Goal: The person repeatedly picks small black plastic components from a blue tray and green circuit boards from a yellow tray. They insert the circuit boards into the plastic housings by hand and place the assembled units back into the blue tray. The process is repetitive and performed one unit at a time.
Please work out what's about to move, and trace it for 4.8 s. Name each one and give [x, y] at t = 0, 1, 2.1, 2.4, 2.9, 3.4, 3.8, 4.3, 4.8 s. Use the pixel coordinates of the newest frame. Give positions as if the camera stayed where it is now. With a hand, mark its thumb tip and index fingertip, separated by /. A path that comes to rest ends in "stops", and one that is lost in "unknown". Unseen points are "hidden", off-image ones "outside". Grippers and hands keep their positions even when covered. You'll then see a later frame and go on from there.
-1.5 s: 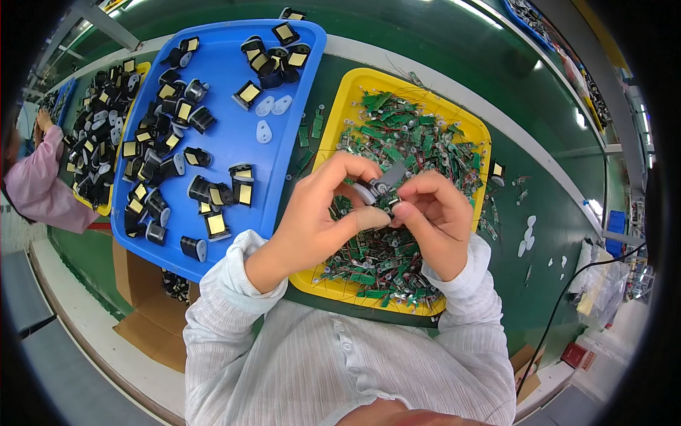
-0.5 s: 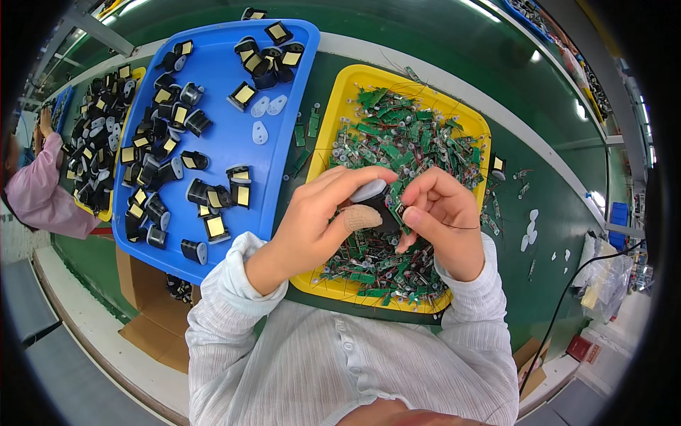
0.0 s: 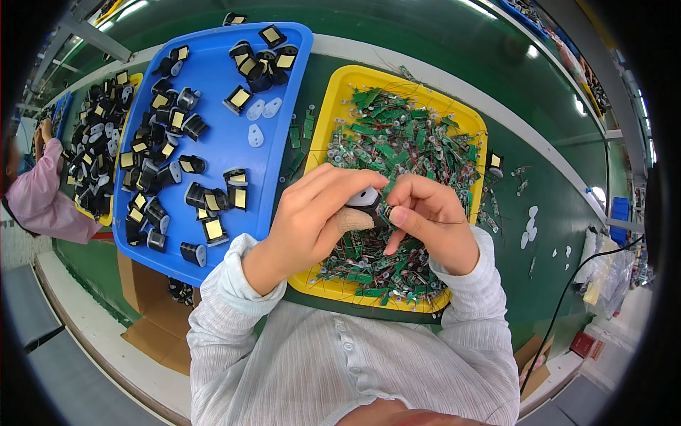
black plastic housing with grey cap: [368, 204] [363, 189] [393, 42] stops
black plastic housing with grey cap: [237, 99] [237, 99] [336, 130] [350, 145] [358, 151] [378, 169] [385, 172] [385, 177] [380, 183]
green circuit board with wires: hidden hidden hidden hidden hidden [392, 190] [391, 197] [390, 204] [380, 204]
left hand: [356, 216]/[375, 175] [380, 215]/[393, 152] [338, 168]/[323, 140] [352, 179]/[341, 153] [358, 185]/[349, 158] [375, 204]/[369, 173] [380, 213]/[373, 180] [376, 205]/[374, 184] [367, 202]/[367, 181]
right hand: [390, 212]/[386, 210] [404, 216]/[409, 208] [431, 176]/[423, 161] [428, 173]/[423, 161] [433, 174]/[417, 151] [395, 196]/[401, 188] [393, 204]/[403, 197] [386, 213]/[396, 203] [379, 215]/[381, 199]

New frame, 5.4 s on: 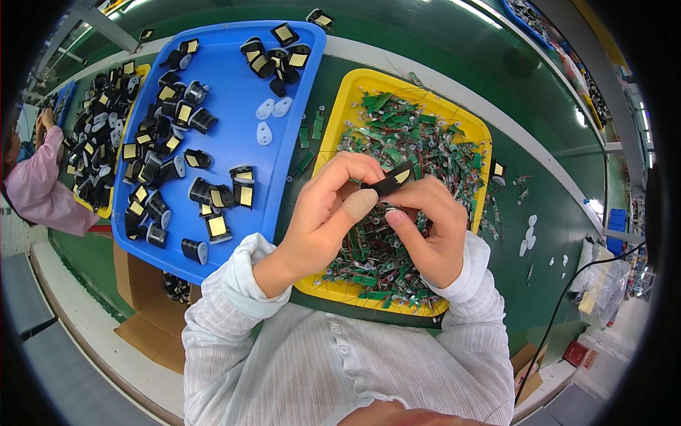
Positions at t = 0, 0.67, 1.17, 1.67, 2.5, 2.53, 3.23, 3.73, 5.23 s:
black plastic housing with grey cap: [389, 181] [388, 204] [388, 208] [389, 210] [391, 203] [390, 202] [393, 200] [380, 190] [350, 21]
black plastic housing with grey cap: [203, 120] [203, 120] [203, 120] [203, 120] [203, 120] [203, 120] [203, 120] [203, 120] [314, 143]
green circuit board with wires: [387, 208] [414, 206] [409, 209] [410, 210] [399, 210] [398, 208] [398, 218] [413, 202] hidden
left hand: [373, 199]/[377, 183] [382, 216]/[389, 177] [377, 210]/[392, 179] [381, 210]/[395, 182] [377, 214]/[402, 170] [378, 214]/[402, 166] [380, 217]/[406, 169] [373, 196]/[374, 133] [333, 150]/[319, 142]
right hand: [391, 215]/[390, 202] [417, 222]/[423, 208] [415, 221]/[418, 197] [411, 226]/[416, 200] [395, 230]/[402, 222] [395, 229]/[403, 221] [398, 232]/[407, 224] [413, 212]/[421, 202] [453, 151]/[450, 140]

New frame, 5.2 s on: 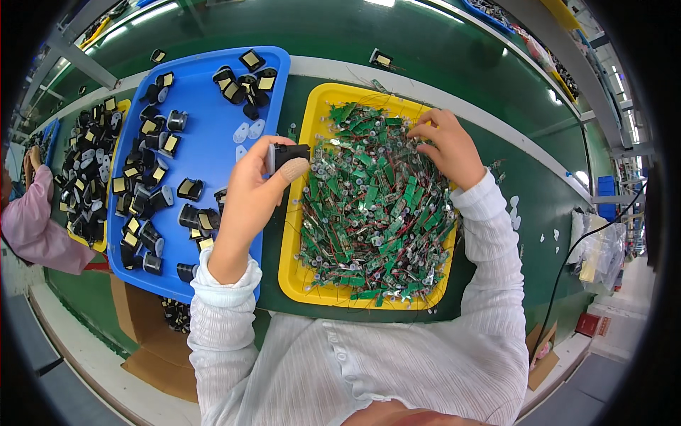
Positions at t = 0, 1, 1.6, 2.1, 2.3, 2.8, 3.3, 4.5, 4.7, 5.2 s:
black plastic housing with grey cap: [286, 159] [350, 175] [355, 178] [357, 180] [355, 181] [349, 178] [350, 183] [344, 186] [344, 188] [329, 204]
left hand: [305, 163]/[292, 158] [352, 215]/[346, 184] [349, 211]/[347, 187] [347, 205]/[351, 183] [348, 205]/[350, 183] [340, 197]/[340, 178] [340, 204]/[342, 181] [343, 201]/[342, 181] [356, 212]/[347, 177] [336, 200]/[342, 167]
right hand: [422, 148]/[417, 137] [361, 209]/[367, 200] [361, 212]/[367, 203] [362, 204]/[365, 196] [360, 205]/[363, 195] [349, 204]/[353, 191] [349, 214]/[353, 198] [354, 204]/[356, 195] [360, 203]/[359, 193] [368, 216]/[370, 203]

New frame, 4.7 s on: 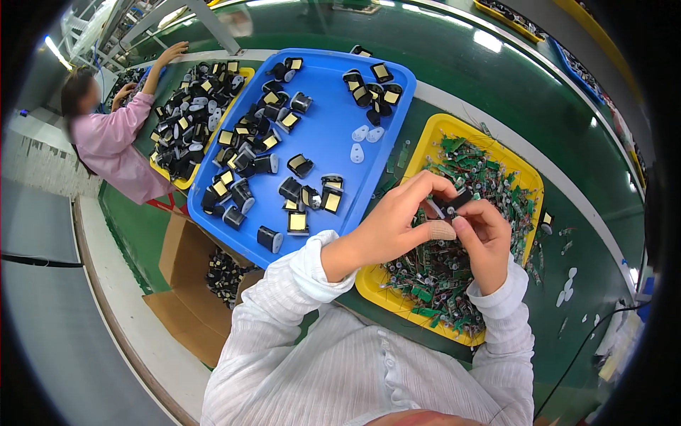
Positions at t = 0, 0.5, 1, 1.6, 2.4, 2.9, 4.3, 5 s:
black plastic housing with grey cap: [450, 203] [438, 210] [451, 210] [454, 208] [460, 199] [450, 220] [441, 237] [450, 215]
green circuit board with wires: [453, 213] [458, 217] [456, 225] [449, 228] [450, 228] hidden [439, 269] [453, 236]
left hand: [450, 229]/[450, 198] [441, 211]/[450, 187] [435, 213]/[455, 191] [432, 227]/[453, 191] [440, 234]/[457, 180] [426, 211]/[445, 211] [431, 270]/[429, 261] [438, 235]/[462, 203]
right hand: [453, 224]/[454, 216] [459, 236]/[463, 225] [460, 230]/[464, 220] [453, 240]/[451, 235] [446, 243]/[456, 238] [450, 261]/[452, 247] [441, 284]/[447, 269] [446, 250]/[453, 242]

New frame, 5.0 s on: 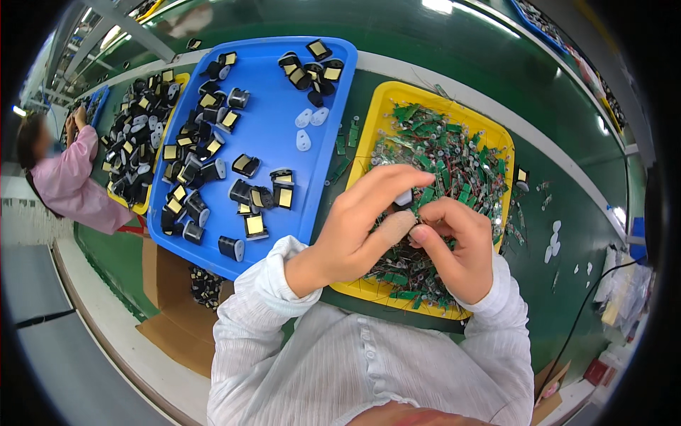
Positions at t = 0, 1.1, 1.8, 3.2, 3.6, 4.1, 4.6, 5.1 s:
black plastic housing with grey cap: [405, 200] [353, 16] stops
black plastic housing with grey cap: [246, 165] hidden [376, 151] [412, 163] [411, 161] [406, 164] [400, 165] [410, 174]
green circuit board with wires: hidden hidden hidden [435, 185] [432, 188] [430, 191] [440, 176] [407, 200]
left hand: [400, 219]/[422, 178] [302, 127]/[286, 121] [386, 170]/[377, 154] [406, 199]/[405, 171] [409, 203]/[402, 175] [407, 202]/[398, 180] [395, 194]/[390, 177] [398, 200]/[393, 182]
right hand: [412, 232]/[418, 222] [457, 134]/[455, 109] [374, 235]/[383, 212] [439, 193]/[452, 178] [433, 188]/[444, 177] [428, 196]/[444, 184] [441, 195]/[469, 149] [406, 207]/[409, 196]

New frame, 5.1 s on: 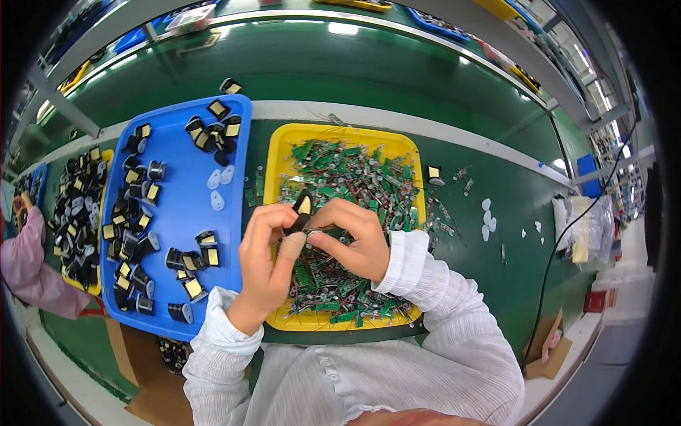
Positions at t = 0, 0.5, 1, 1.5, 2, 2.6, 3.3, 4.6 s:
green circuit board with wires: [313, 233] [309, 235] [307, 240] [307, 221] [319, 215] [321, 219] [316, 228] [316, 233]
left hand: [300, 237]/[293, 221] [298, 236]/[298, 220] [297, 237]/[297, 225] [291, 227]/[285, 203] [283, 221]/[284, 197] [297, 227]/[294, 197] [298, 231]/[292, 199] [307, 238]/[300, 202]
right hand: [313, 240]/[314, 229] [312, 238]/[307, 230] [312, 242]/[309, 233] [314, 227]/[306, 220] [324, 220]/[323, 209] [325, 223]/[326, 214] [317, 233]/[321, 226] [318, 244]/[321, 235]

